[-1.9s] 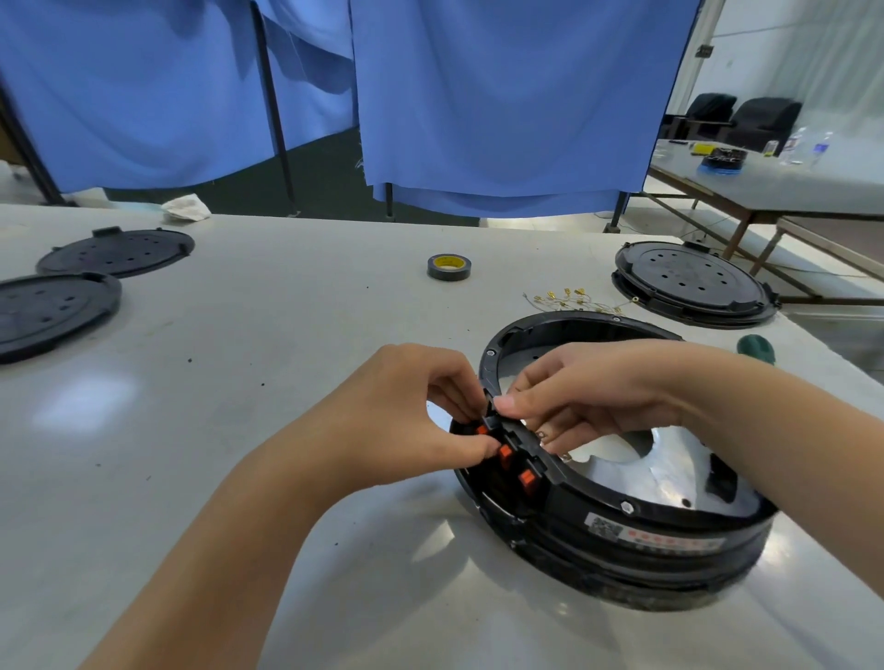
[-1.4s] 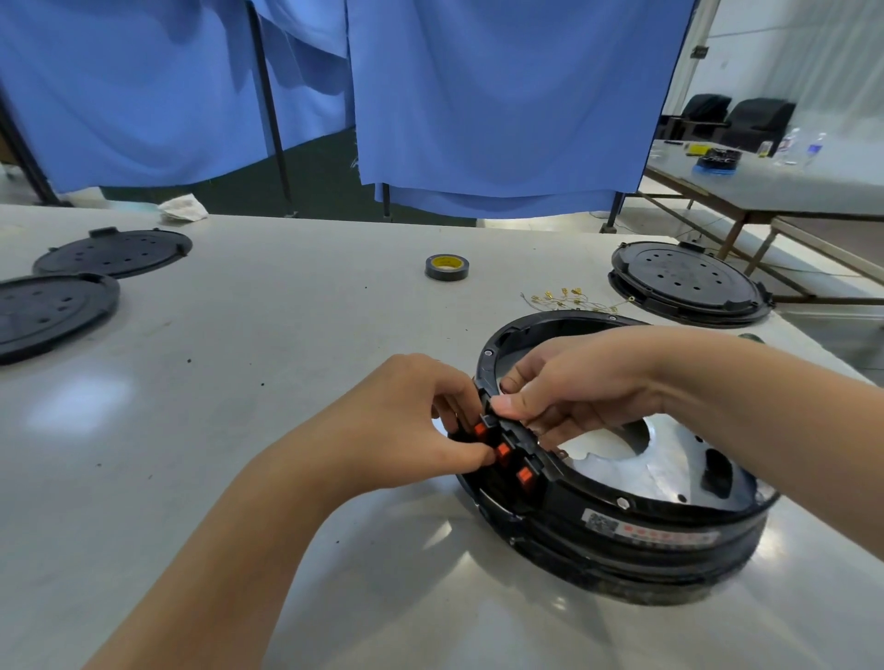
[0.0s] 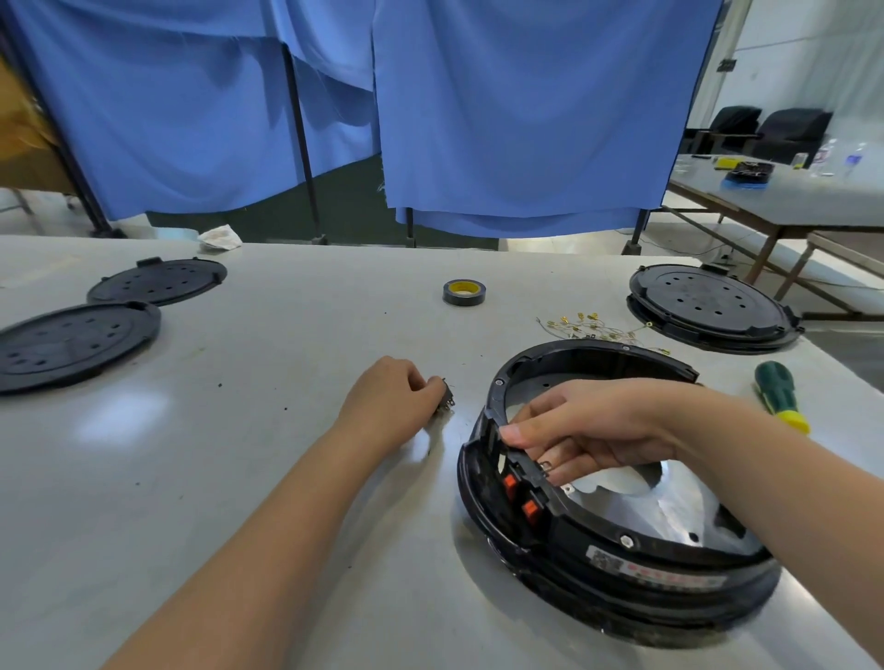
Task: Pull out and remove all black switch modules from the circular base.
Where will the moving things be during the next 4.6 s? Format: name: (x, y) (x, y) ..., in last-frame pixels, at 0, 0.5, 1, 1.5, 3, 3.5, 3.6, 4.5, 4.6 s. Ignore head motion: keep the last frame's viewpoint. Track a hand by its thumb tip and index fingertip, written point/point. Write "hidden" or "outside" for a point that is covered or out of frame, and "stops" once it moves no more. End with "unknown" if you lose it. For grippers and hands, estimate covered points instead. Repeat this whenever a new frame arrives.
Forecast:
round black base with metal disc: (617, 490) (618, 491) (613, 492) (609, 480) (595, 474) stops
black switch module with red button: (443, 398) (430, 396) (394, 378) (366, 379) stops
black switch module with red button: (512, 482) (512, 482) (512, 482) (499, 462) (478, 450) stops
left hand: (434, 379)/(418, 400) (436, 386)/(444, 373) (398, 369)/(399, 340) (499, 474)/(495, 462) (483, 466)/(477, 453) (486, 463)/(478, 451) (487, 461)/(477, 449) (489, 460)/(470, 446) (487, 460)/(468, 446)
right hand: (503, 445)/(515, 454) (503, 443)/(512, 453) (500, 437)/(514, 454) (491, 425)/(497, 439) (491, 428)/(503, 439) (481, 434)/(498, 426) (473, 431)/(494, 432) (483, 432)/(498, 435) (485, 433)/(499, 432)

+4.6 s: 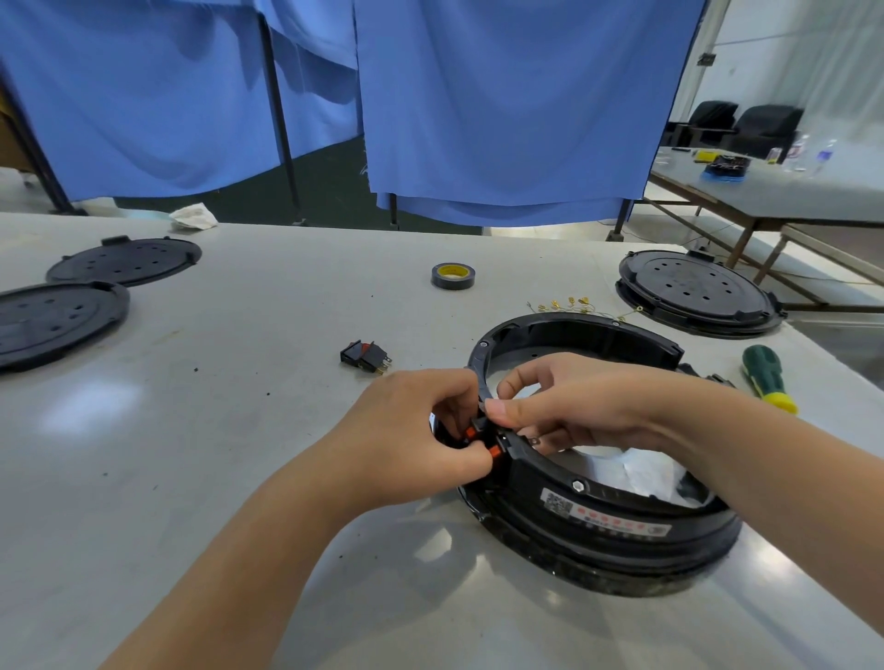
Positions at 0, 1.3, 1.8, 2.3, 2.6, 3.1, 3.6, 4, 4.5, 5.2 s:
black switch module with red button: (472, 431) (463, 429) (380, 325) (363, 370) stops
left hand: (485, 444)/(465, 429) (474, 446)/(463, 437) (377, 325)/(375, 321) (366, 358)/(353, 360) (446, 363)/(435, 330) (508, 471)/(506, 361) (515, 474)/(510, 368) (522, 478)/(508, 367) (517, 479)/(508, 364) (515, 474)/(508, 359)
right hand: (483, 415)/(497, 414) (487, 415)/(507, 420) (476, 409)/(508, 423) (476, 407)/(509, 427) (478, 405)/(503, 425) (530, 442)/(515, 438) (530, 440)/(513, 439) (525, 439)/(514, 438) (522, 431)/(513, 441) (460, 392)/(489, 428)

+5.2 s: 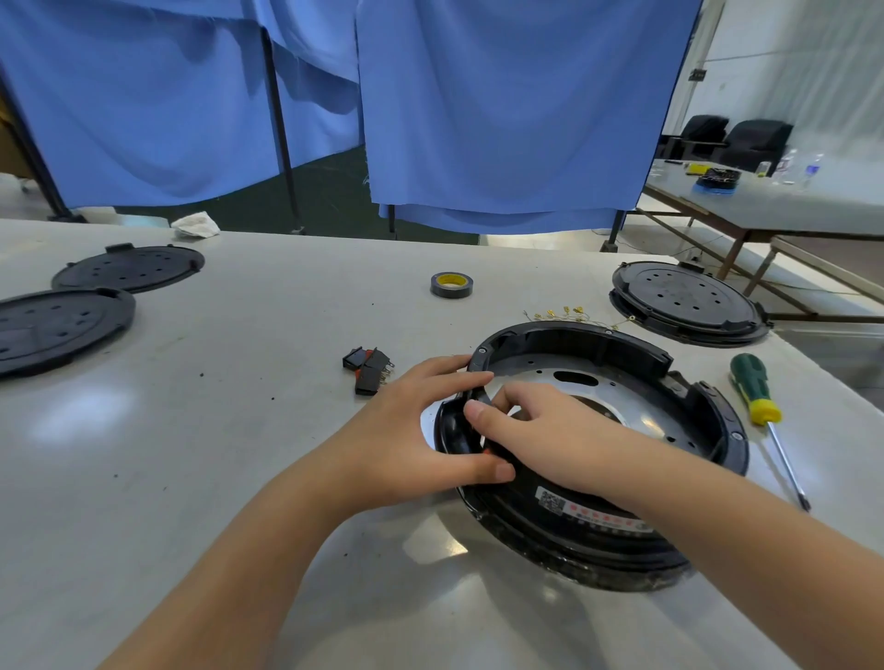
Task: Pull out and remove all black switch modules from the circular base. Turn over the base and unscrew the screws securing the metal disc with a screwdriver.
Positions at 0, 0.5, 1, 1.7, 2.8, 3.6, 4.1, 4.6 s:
round black base with metal disc: (593, 453) (592, 454) (592, 452) (593, 453) (592, 453) (594, 441) (603, 392) (594, 345)
black switch module with red button: hidden hidden (487, 451) (482, 450) (408, 387) (354, 366) (354, 374) (354, 374)
left hand: (513, 474)/(505, 365) (512, 475)/(505, 366) (512, 477)/(505, 368) (513, 476)/(503, 367) (413, 396)/(405, 393) (352, 348)/(354, 346) (430, 405)/(466, 313) (440, 317)/(471, 239)
right hand: (459, 397)/(488, 431) (461, 396)/(495, 442) (475, 390)/(522, 461) (473, 392)/(522, 459) (461, 403)/(527, 452) (470, 443)/(512, 443) (522, 293)/(567, 317) (618, 240)/(651, 303)

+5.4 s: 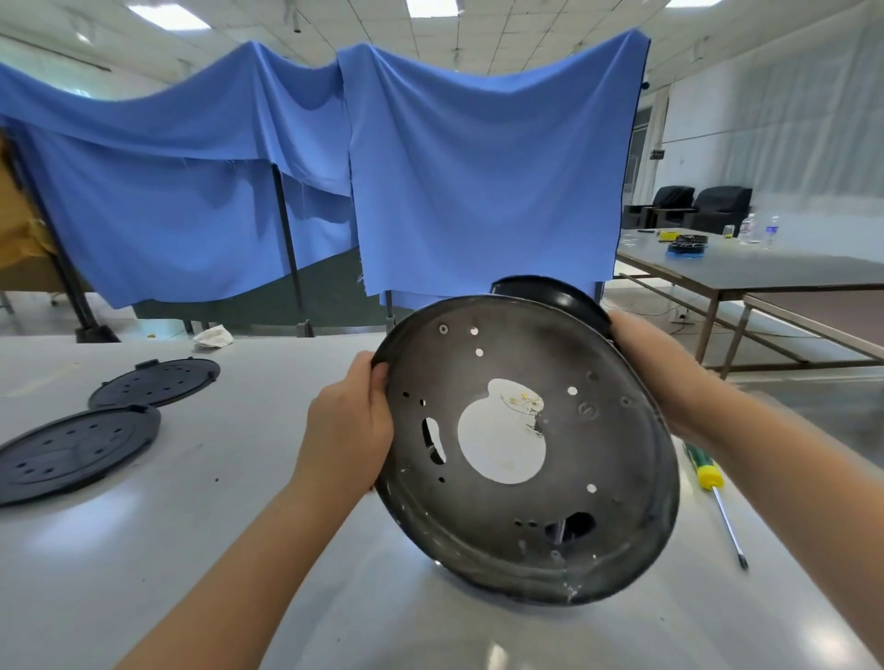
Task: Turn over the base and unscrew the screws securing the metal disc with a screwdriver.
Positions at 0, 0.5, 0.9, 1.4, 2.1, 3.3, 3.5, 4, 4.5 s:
round black base with metal disc: (525, 442) (508, 478) (530, 483) (509, 448) (501, 490) (504, 491) (507, 491) (511, 501) (515, 507)
green and yellow screwdriver: (710, 477) (710, 477) (710, 477) (710, 477) (710, 477) (662, 412) (642, 400) (464, 416) (463, 427)
left hand: (376, 366)/(382, 386) (391, 358)/(384, 387) (424, 366)/(418, 393) (401, 424)/(403, 431) (399, 466)/(398, 470) (404, 466)/(410, 467) (406, 466)/(411, 467) (402, 467)/(418, 444) (405, 468)/(422, 444)
right hand: (580, 322)/(564, 352) (557, 338)/(549, 350) (596, 387)/(572, 372) (597, 431)/(580, 419) (604, 455)/(611, 425) (669, 429)/(659, 388) (643, 354)/(639, 323) (482, 329)/(482, 339) (467, 330)/(491, 351)

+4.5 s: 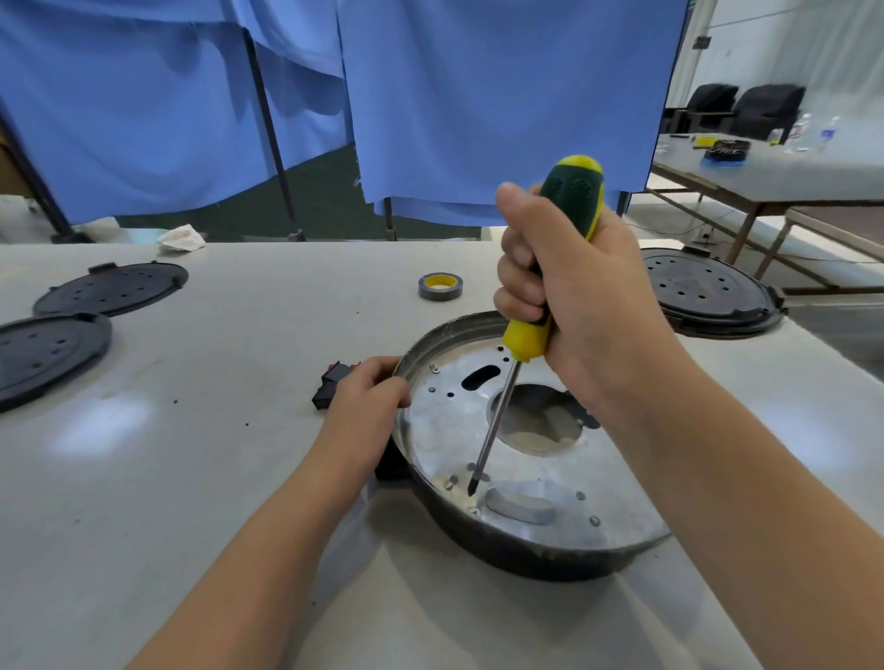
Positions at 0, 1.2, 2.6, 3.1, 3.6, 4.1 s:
round black base with metal disc: (539, 445) (552, 447) (563, 450) stops
green and yellow screwdriver: (525, 340) (514, 359) hidden hidden hidden hidden
left hand: (401, 395)/(423, 366) (404, 392)/(426, 364) (462, 428)/(509, 416) (521, 454)/(490, 421) (496, 428)/(519, 418) (537, 455)/(507, 412)
right hand: (494, 196)/(532, 228) (443, 261)/(505, 249) (502, 309)/(457, 198) (462, 344)/(447, 252) (492, 329)/(450, 222) (456, 356)/(433, 274)

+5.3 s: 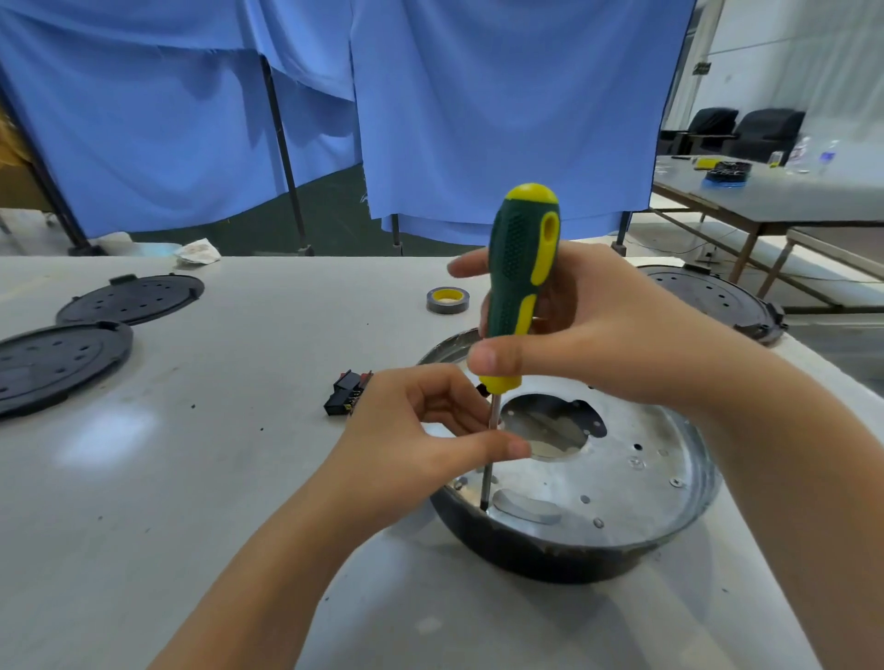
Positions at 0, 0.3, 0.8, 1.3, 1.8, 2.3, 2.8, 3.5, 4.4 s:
green and yellow screwdriver: (501, 376) (507, 376) (496, 371) (498, 374) (532, 383) (505, 371) (531, 382) (507, 377) (507, 375)
left hand: (549, 460)/(509, 418) (514, 442)/(531, 415) (506, 430)/(527, 405) (543, 450)/(503, 400) (528, 456)/(529, 426) (519, 443)/(535, 413) (544, 471)/(524, 444) (557, 465)/(520, 430) (539, 465)/(522, 439)
right hand: (471, 358)/(446, 270) (491, 366)/(459, 257) (494, 346)/(458, 247) (466, 353)/(456, 278) (497, 355)/(462, 253) (502, 350)/(471, 237) (503, 379)/(489, 287) (492, 361)/(472, 294) (487, 368)/(461, 285)

